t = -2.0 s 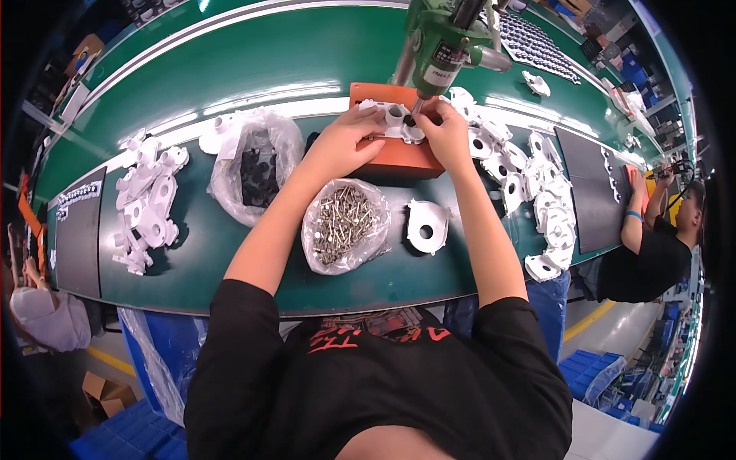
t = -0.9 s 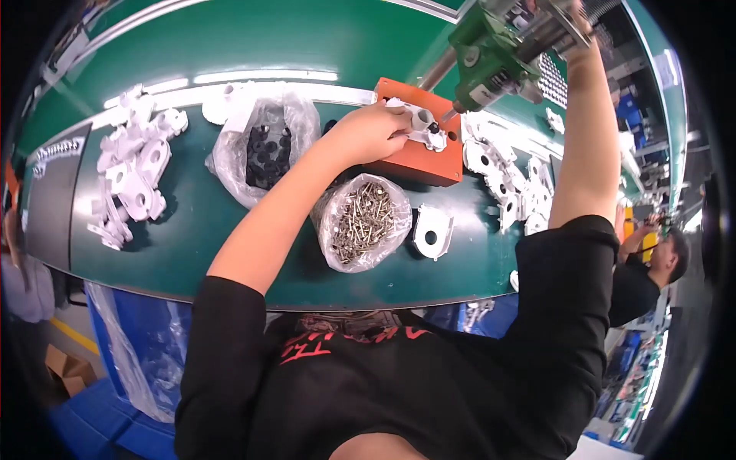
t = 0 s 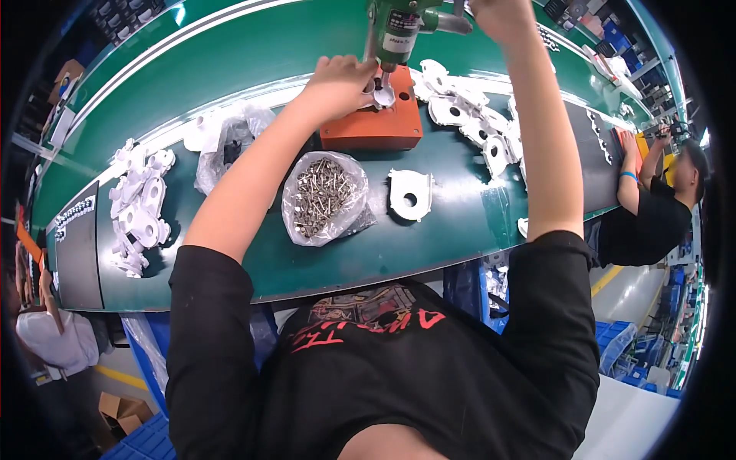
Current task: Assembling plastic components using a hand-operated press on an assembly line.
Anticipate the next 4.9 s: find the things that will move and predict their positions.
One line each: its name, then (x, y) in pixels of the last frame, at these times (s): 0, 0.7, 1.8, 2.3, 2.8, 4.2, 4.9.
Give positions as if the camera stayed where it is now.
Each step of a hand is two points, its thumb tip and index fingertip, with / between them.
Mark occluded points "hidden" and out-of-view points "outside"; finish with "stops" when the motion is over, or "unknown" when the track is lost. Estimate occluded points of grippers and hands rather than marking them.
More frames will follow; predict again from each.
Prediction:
press lever with red knob: (463, 7) outside stops
white plastic housing assembly: (375, 91) (178, 70) stops
white plastic housing with tubes: (152, 197) (152, 197) (158, 249) (238, 304) (305, 290) (251, 225) (353, 84)
white plastic plate with pegs: hidden (496, 153) (443, 171) (330, 229) (327, 278) (272, 240) (358, 91)
left hand: (377, 100)/(376, 72) (218, 139)/(199, 122) (143, 257)/(142, 249) (229, 249)/(236, 252) (274, 247)/(282, 244) (256, 249)/(243, 231) (340, 94)/(343, 88)
right hand: outside (481, 166)/(499, 137) (444, 157)/(430, 151) (320, 219)/(295, 196) (322, 242)/(300, 234) (296, 244)/(297, 222) (313, 205)/(313, 189)

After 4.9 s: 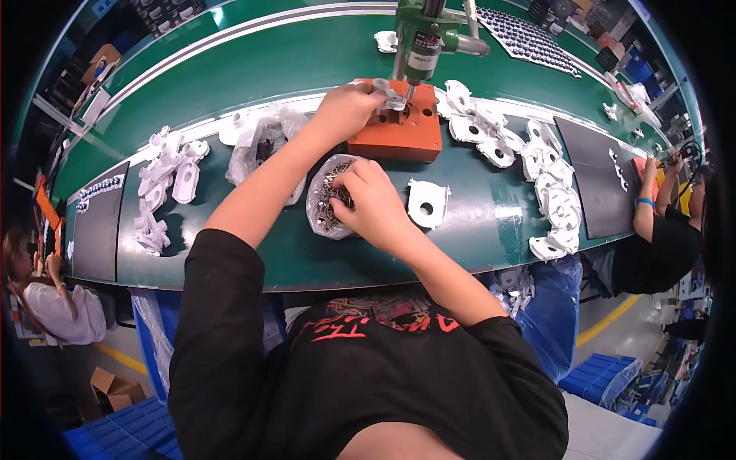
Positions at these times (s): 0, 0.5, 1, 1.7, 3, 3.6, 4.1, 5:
white plastic housing with tubes: (383, 95) (408, 100) (398, 104) (390, 108) stops
white plastic plate with pegs: (388, 102) (413, 106) (404, 110) (390, 115) stops
small black plastic gear: hidden hidden hidden hidden (249, 151) (332, 91) (410, 106) (411, 108)
small metal pin: hidden hidden hidden hidden (356, 175) (436, 174) (465, 189) (441, 171)
left hand: (371, 104)/(374, 99) (394, 111)/(394, 108) (397, 119)/(391, 114) (273, 152)/(271, 140) (239, 149)/(241, 148) (325, 91)/(325, 93) (405, 98)/(401, 92) (406, 100)/(411, 94)
right hand: (338, 201)/(340, 185) (346, 190)/(346, 183) (348, 194)/(346, 185) (350, 187)/(347, 182) (368, 178)/(364, 174) (438, 181)/(438, 173) (468, 195)/(465, 186) (444, 176)/(447, 168)

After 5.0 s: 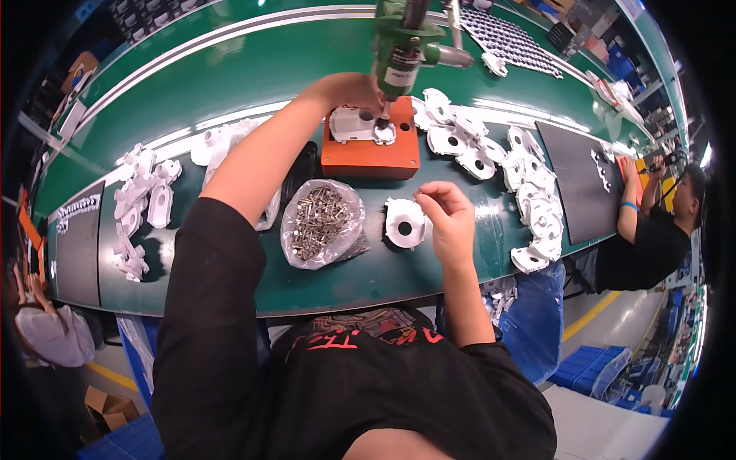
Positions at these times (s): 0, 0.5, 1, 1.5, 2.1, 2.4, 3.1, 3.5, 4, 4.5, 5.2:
press lever with red knob: (455, 21) (455, 21) (455, 21) hidden hidden hidden (490, 17) (481, 113) (514, 82) (450, 7) (458, 2)
white plastic housing with tubes: (361, 124) (364, 126) (363, 125) (361, 125) (359, 124) (360, 125) (362, 125) (364, 125) (369, 124) (341, 110) (227, 183)
white plastic plate with pegs: (362, 132) (364, 134) (363, 133) (360, 134) (359, 133) (361, 133) (362, 132) (364, 134) (371, 133) (341, 119) (230, 195)
small black plastic gear: (383, 123) (380, 124) (380, 124) (380, 124) (380, 124) (380, 124) (380, 124) (380, 124) (380, 124) (342, 98) hidden
small metal pin: (416, 192) (396, 126) (385, 118) (387, 121) (382, 122) (382, 122) (382, 122) hidden hidden hidden hidden
left hand: (379, 114)/(383, 107) (346, 126)/(346, 117) (346, 143)/(350, 126) (348, 143)/(352, 116) (345, 142)/(351, 116) (346, 144)/(352, 128) (345, 143)/(352, 133) (342, 143)/(350, 134) (365, 123)/(361, 100) (347, 103)/(338, 89) (216, 155)/(261, 136)
right hand: (420, 197)/(422, 188) (404, 128)/(405, 127) (388, 117)/(391, 116) (400, 134)/(394, 122) (396, 139)/(386, 126) (476, 95)/(471, 81) outside (438, 177)/(446, 163) (552, 31)/(496, 36) (441, 1)/outside outside

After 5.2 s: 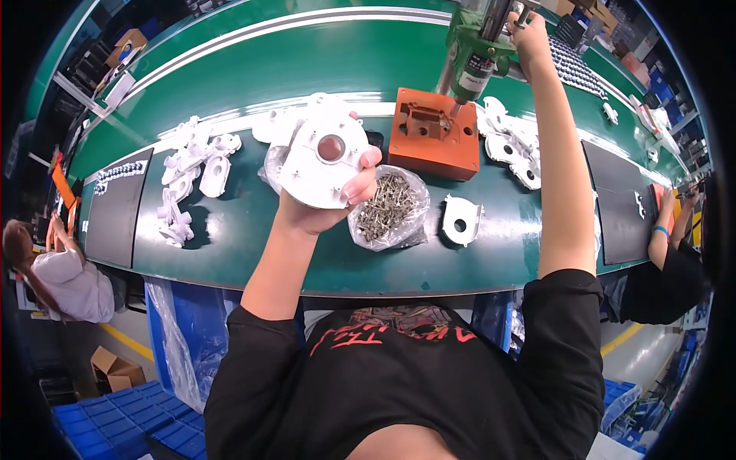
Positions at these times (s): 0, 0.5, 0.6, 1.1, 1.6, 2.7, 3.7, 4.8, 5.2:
press lever with red knob: (523, 18) (529, 26) (525, 34) (526, 47) stops
white plastic housing with tubes: (322, 147) (344, 145) (336, 128) (319, 58) stops
white plastic plate with pegs: (324, 159) (353, 148) (342, 132) (319, 57) stops
white plastic housing with tubes: (215, 175) (215, 175) (215, 175) (215, 175) (220, 172) (424, 160) (415, 174) (439, 117) (432, 122)
white plastic plate with pegs: (527, 172) (527, 172) (527, 172) (527, 164) (523, 166) (443, 166) (436, 177) (438, 127) (431, 131)
left hand: (305, 122)/(356, 112) (333, 122)/(343, 113) (329, 114)/(323, 107) (341, 98)/(334, 89) (230, 184)/(212, 175) (403, 181)/(393, 142) (386, 175)/(389, 160) (408, 126)/(409, 107) (414, 133)/(422, 123)
right hand: (507, 15)/(518, 12) (523, 13)/(528, 13) (533, 15)/(541, 10) (518, 174)/(523, 154) (541, 167)/(539, 158) (469, 154)/(451, 129) (452, 160)/(443, 143) (459, 124)/(454, 128) (449, 126)/(462, 120)

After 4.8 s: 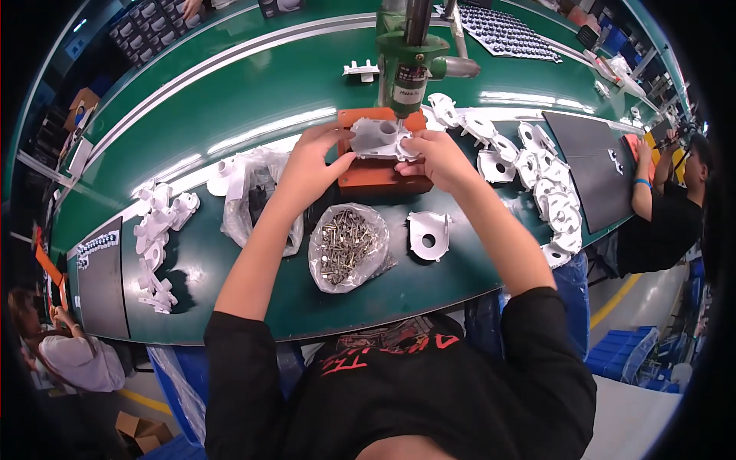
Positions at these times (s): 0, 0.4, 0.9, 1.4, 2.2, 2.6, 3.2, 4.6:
white plastic housing with tubes: (379, 137) (374, 142) (377, 144) (374, 144) (374, 144) (374, 144) (374, 144) (362, 151)
white plastic plate with pegs: (381, 147) (376, 152) (379, 153) (374, 153) (374, 153) (374, 153) (374, 153) (364, 157)
small black plastic gear: hidden hidden hidden hidden hidden (252, 180) (284, 143) hidden
small metal pin: hidden hidden hidden hidden (445, 201) (439, 213) (448, 221) (469, 233)
left hand: (349, 157)/(347, 135) (359, 158)/(365, 146) (363, 156)/(367, 150) (329, 151)/(338, 137) (255, 190)/(252, 184) (251, 182)/(246, 177) (276, 135)/(274, 134) (367, 129)/(368, 124)
right hand: (403, 137)/(400, 141) (393, 141)/(406, 131) (385, 187)/(395, 183) (351, 246)/(348, 238) (446, 202)/(442, 194) (447, 216)/(442, 196) (461, 225)/(457, 215) (480, 240)/(476, 229)

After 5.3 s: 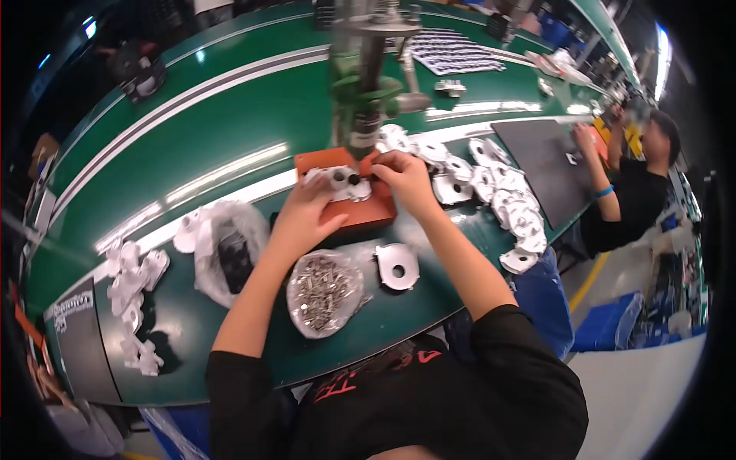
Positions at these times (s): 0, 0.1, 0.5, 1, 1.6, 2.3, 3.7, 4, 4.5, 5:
press lever with red knob: (408, 63) (408, 63) (408, 63) (408, 63) (408, 63) (408, 63) (390, 49) (504, 86) (474, 180) (403, 42)
small metal pin: (370, 168) (361, 172) (357, 175) (347, 181) (345, 179) (345, 180) (349, 179) hidden hidden hidden
left hand: (340, 218)/(329, 193) (342, 218)/(330, 195) (338, 214)/(331, 193) (321, 210)/(321, 192) (315, 208)/(314, 191) (317, 208)/(316, 191) (321, 209)/(320, 191) (318, 209)/(319, 193) (315, 187)/(308, 162) (330, 187)/(332, 157)
right hand: (374, 168)/(373, 165) (368, 169)/(366, 166) (358, 174)/(360, 169) (354, 185)/(352, 178) (351, 186)/(346, 181) (351, 188)/(347, 184) outside (458, 28)/(436, 76) (387, 185)/(386, 198) (384, 53)/(388, 48)

